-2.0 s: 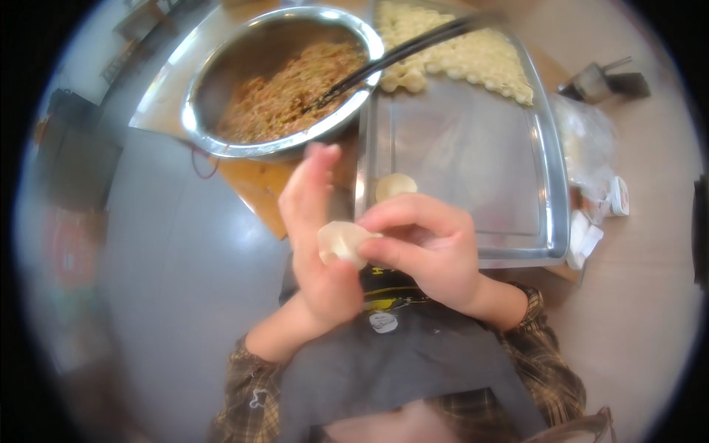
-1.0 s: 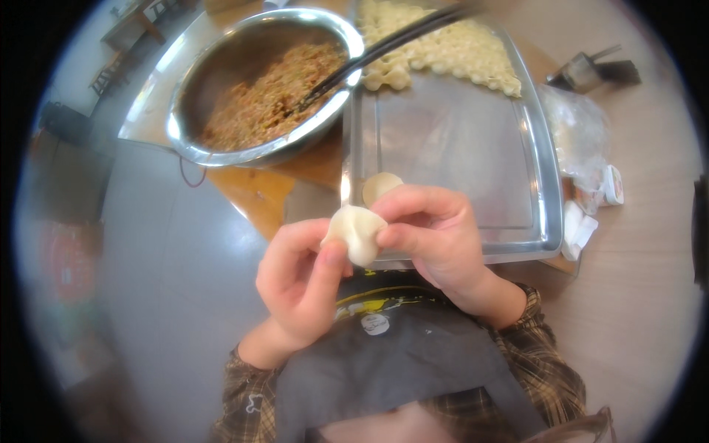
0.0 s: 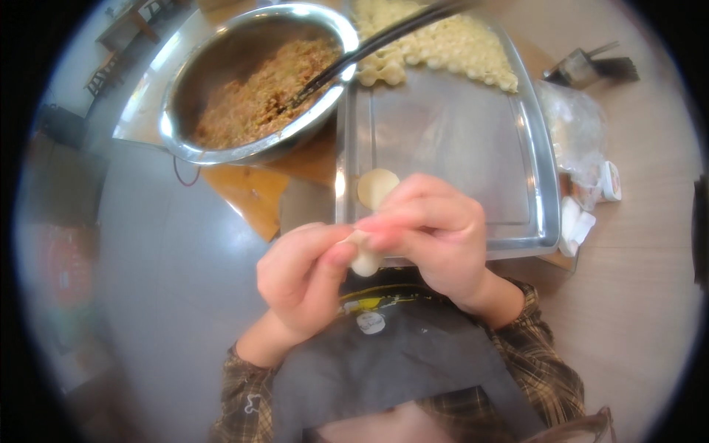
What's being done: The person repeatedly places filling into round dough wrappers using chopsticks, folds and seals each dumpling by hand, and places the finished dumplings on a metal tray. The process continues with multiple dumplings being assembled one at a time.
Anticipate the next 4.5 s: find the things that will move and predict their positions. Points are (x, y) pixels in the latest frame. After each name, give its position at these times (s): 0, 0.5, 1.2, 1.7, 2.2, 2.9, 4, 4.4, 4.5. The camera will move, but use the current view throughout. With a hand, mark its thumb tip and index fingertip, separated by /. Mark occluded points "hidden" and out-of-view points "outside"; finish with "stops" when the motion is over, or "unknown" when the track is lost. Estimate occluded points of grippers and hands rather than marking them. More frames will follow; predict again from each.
folded dumpling: (363, 255) (353, 251) (438, 62) (415, 66) (418, 64) hidden hidden hidden hidden
round dough wrapper / dumpling: (377, 187) (377, 187) (377, 187) (377, 187) (377, 187) (368, 222) (267, 216) (261, 215) (259, 211)
pair of black chopsticks: (367, 49) (367, 49) (367, 49) (367, 49) (367, 49) (367, 49) (332, 36) (325, 34) (321, 33)
left hand: (348, 245)/(350, 229) (332, 247)/(339, 226) (279, 250)/(276, 161) (281, 248)/(275, 179) (276, 244)/(275, 178) (385, 240)/(364, 175) (266, 210)/(273, 198) (235, 211)/(261, 190) (232, 211)/(257, 189)
right hand: (372, 246)/(366, 220) (381, 257)/(365, 216) (439, 60)/(435, 62) (417, 62)/(420, 63) (397, 169)/(391, 151) (385, 212)/(383, 200) outside/(353, 16) outside/(345, 13) outside/(341, 12)

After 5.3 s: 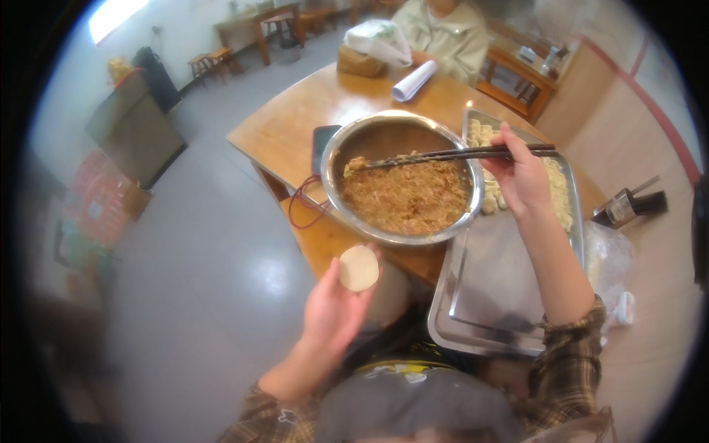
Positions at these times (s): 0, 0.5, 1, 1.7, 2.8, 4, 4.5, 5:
round dough wrapper / dumpling: (358, 268) (397, 276) (403, 283) (407, 286) (466, 317) (466, 333) (457, 333) (472, 337)
pair of black chopsticks: (456, 155) (496, 256) (500, 266) (523, 235) (490, 184) stops
left hand: (335, 261)/(362, 249) (371, 259)/(406, 253) (380, 266)/(412, 260) (385, 266)/(417, 263) (446, 322)/(470, 296) (457, 336)/(470, 298) (451, 326)/(479, 337) (462, 327)/(489, 337)
right hand: (507, 129)/(497, 141) (557, 217)/(544, 235) (577, 219)/(563, 238) (591, 182)/(580, 202) (463, 340)/(472, 331) (477, 343)/(475, 319) (455, 352)/(452, 293) (472, 340)/(438, 315)

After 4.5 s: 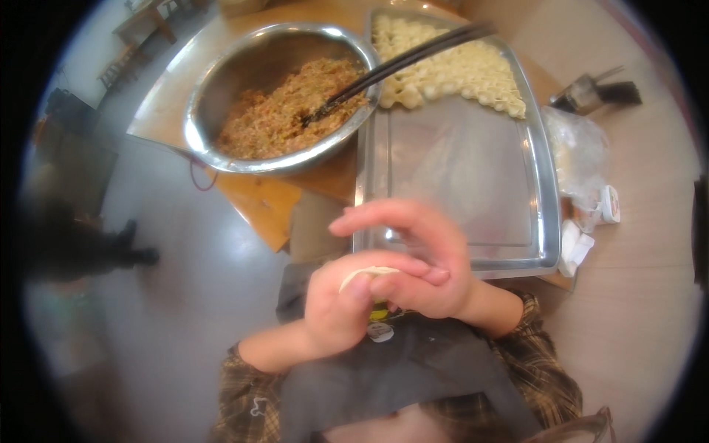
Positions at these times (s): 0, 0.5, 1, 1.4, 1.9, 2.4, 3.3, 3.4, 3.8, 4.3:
round dough wrapper / dumpling: (370, 276) (392, 279) (400, 307) (397, 317) (397, 317) (367, 284) (424, 225) (448, 144) (431, 98) (441, 100)
left hand: (359, 267)/(416, 270) (375, 266)/(429, 269) (395, 285)/(435, 276) (393, 285)/(432, 287) (378, 278)/(420, 298) (350, 288)/(366, 225) (376, 280)/(352, 212) (345, 279)/(323, 205) (320, 272)/(296, 206) (312, 264)/(293, 216)
right hand: (374, 303)/(354, 218) (390, 286)/(335, 255) (385, 283)/(345, 236) (379, 303)/(369, 227) (373, 316)/(371, 224) (373, 279)/(370, 251) (439, 204)/(423, 198) (459, 137)/(448, 136) (435, 93)/(435, 95) (440, 93)/(444, 91)

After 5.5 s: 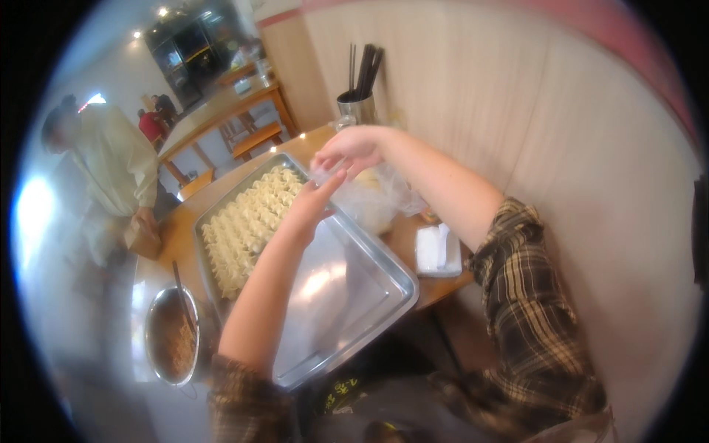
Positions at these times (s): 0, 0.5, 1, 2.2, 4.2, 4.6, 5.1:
clear plastic bag of wrappers: (369, 195) (357, 176) (360, 184) (373, 203) (386, 199) (378, 204) (373, 202)
stack of round dough wrappers: hidden hidden hidden (351, 185) (373, 171) (363, 181) (374, 153)
left hand: (332, 185)/(326, 184) (313, 172)/(314, 176) (339, 159)/(319, 156) (332, 181)/(329, 186) (342, 167)/(351, 164) (345, 174)/(350, 169) (346, 174)/(350, 166)
right hand: (320, 164)/(318, 169) (344, 160)/(339, 162) (344, 164)/(346, 161) (360, 192)/(345, 180) (372, 187)/(358, 165) (370, 190)/(355, 168) (383, 143)/(380, 137)

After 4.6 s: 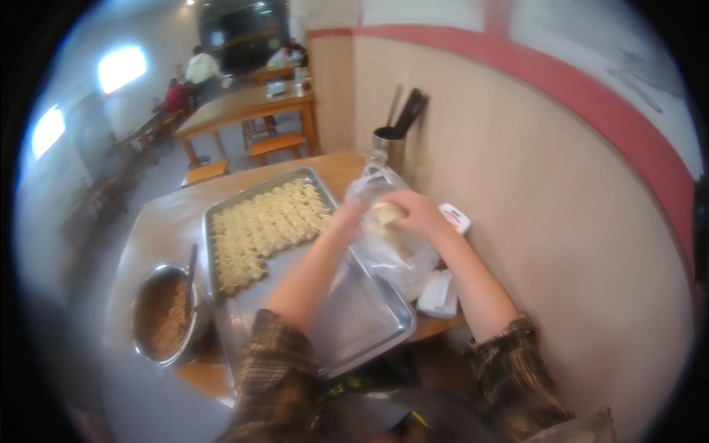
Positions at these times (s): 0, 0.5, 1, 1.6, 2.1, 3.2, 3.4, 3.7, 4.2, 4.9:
clear plastic bag of wrappers: (392, 238) (387, 235) (402, 242) (426, 236) stops
stack of round dough wrappers: (388, 215) (403, 192) (423, 180) (317, 288) (273, 354) (288, 355) stops
round dough wrapper: hidden hidden hidden hidden hidden hidden hidden (296, 355) (279, 325) (245, 367)
left hand: (368, 203)/(373, 199) (368, 203)/(372, 196) (422, 261)/(417, 246) (395, 408)/(401, 379) outside outside outside (283, 442)/(271, 418) (257, 385)/(246, 360) (250, 381)/(237, 354)
right hand: (392, 224)/(384, 201) (414, 185)/(412, 179) (445, 161)/(420, 162) (306, 267)/(304, 283) (299, 356)/(269, 346) (304, 362)/(285, 346) (303, 361)/(284, 348) (300, 362)/(291, 355) (273, 313)/(272, 320) (248, 373)/(244, 355)

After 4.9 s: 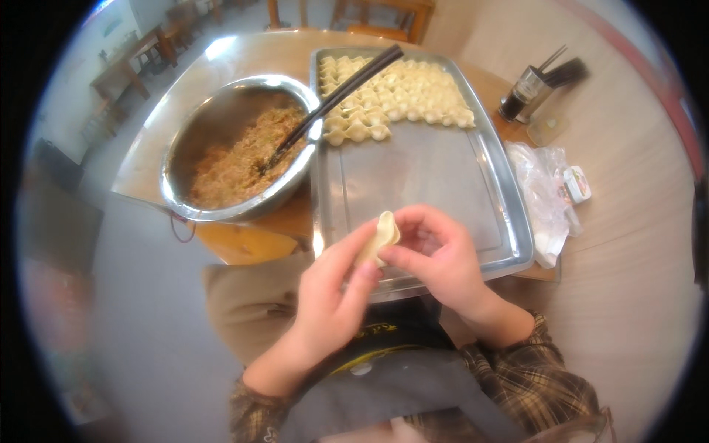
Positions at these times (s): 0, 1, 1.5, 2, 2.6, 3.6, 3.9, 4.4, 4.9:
pair of black chopsticks: (329, 104) (329, 104) (323, 107) (336, 110) (344, 114) (372, 238) (399, 248) (410, 219) (333, 128)
round dough wrapper: (380, 240) (369, 283) (276, 269) (285, 271) (289, 276) (263, 245) (267, 252) (276, 253) (260, 254)
left hand: (381, 263)/(373, 220) (371, 282)/(375, 265) (271, 262)/(282, 249) (269, 258)/(287, 250) (270, 250)/(291, 245) (230, 236)/(266, 211) (233, 245)/(267, 218) (239, 245)/(276, 216) (225, 246)/(255, 218)
right hand: (385, 250)/(381, 223) (381, 270)/(379, 263) (320, 70)/(319, 96) (387, 28)/(390, 56) (363, 19)/(375, 47) (488, 277)/(474, 254) (529, 278)/(506, 258) (531, 184)/(513, 211) (384, 73)/(372, 90)

